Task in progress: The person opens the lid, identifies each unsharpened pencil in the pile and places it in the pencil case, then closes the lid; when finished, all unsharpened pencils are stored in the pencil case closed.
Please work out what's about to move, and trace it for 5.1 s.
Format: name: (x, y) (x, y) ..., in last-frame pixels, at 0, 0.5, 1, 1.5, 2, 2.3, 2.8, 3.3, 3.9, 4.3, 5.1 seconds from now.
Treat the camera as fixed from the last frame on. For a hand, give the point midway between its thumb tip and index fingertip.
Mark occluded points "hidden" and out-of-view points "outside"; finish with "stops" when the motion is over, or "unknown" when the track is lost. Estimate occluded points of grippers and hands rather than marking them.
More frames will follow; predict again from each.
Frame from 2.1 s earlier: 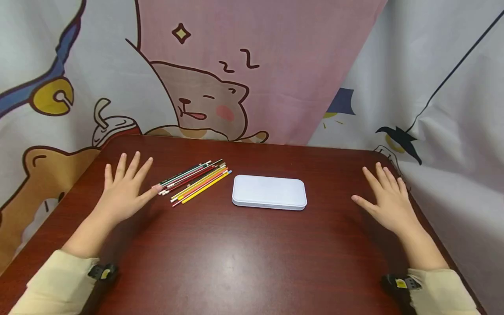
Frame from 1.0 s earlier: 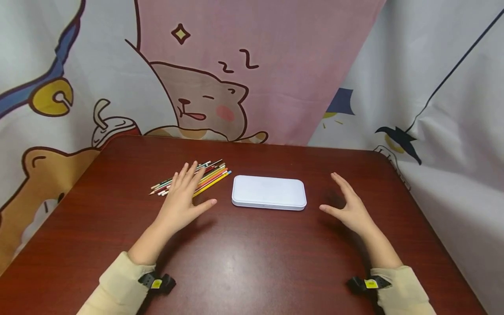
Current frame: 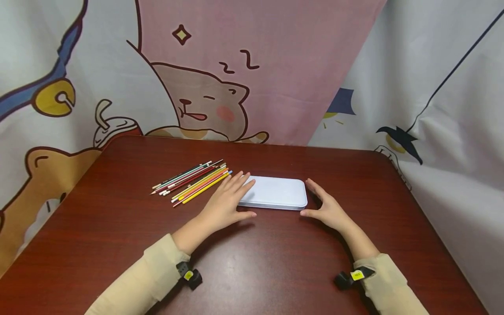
left hand: (261, 199) (271, 201) (278, 201) (279, 199) (280, 197) (282, 199) (283, 201) (284, 201) (284, 201) (284, 201) (279, 198)

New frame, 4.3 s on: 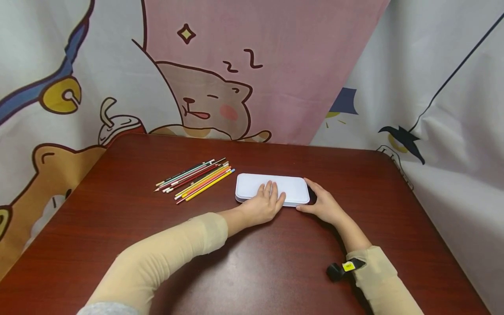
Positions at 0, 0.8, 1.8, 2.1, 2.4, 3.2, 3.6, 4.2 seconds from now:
left hand: (286, 199) (281, 197) (271, 194) (271, 190) (271, 184) (270, 164) (269, 156) (270, 151)

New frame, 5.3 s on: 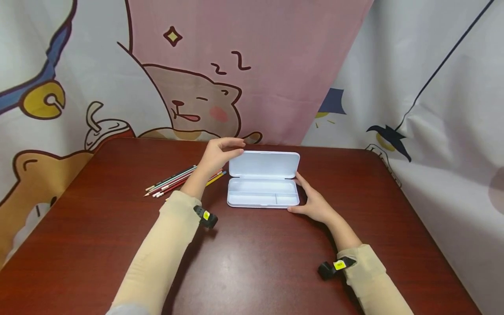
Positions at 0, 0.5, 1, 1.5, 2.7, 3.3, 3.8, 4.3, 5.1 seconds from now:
red and white patterned pencil: (196, 188) (196, 188) (196, 188) (196, 188) (196, 189) (195, 185) (195, 183) (206, 184) (242, 181)
left hand: (249, 146) (229, 153) (208, 168) (189, 183) (175, 210) (168, 203) (166, 197) (180, 193) (217, 183)

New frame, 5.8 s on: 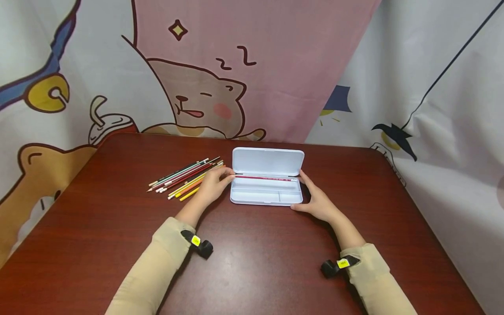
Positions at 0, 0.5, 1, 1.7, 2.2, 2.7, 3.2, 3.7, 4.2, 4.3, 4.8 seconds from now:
left hand: (239, 176) (244, 176) (244, 180) (238, 182) (219, 187) (198, 191) (188, 199) (188, 202) (184, 199) (183, 198) (182, 195)

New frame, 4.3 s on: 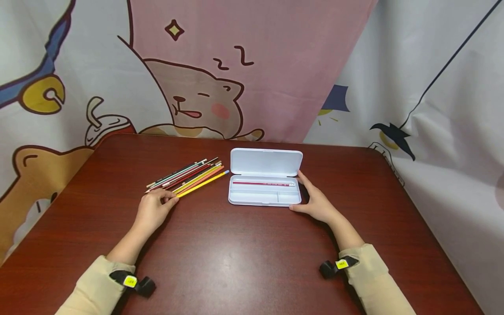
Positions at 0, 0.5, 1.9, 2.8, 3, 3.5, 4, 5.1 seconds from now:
yellow pencil with blue eraser: (202, 185) (204, 183) (243, 183) (264, 182) (264, 183) (264, 186) stops
left hand: (181, 199) (180, 196) (219, 186) (241, 182) (241, 182) (244, 182) (238, 182) (187, 195)

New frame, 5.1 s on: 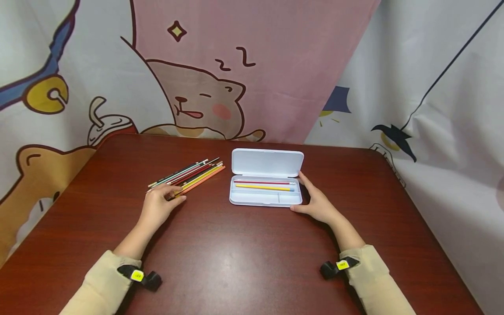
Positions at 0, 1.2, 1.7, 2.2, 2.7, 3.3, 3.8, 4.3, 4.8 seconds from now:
orange pencil: (201, 182) (203, 181) (205, 179) (215, 180) (234, 180) (255, 179) (265, 179) (267, 182) (265, 185)
left hand: (188, 195) (181, 195) (182, 191) (191, 188) (210, 184) (231, 180) (241, 179) (246, 181) (245, 181)

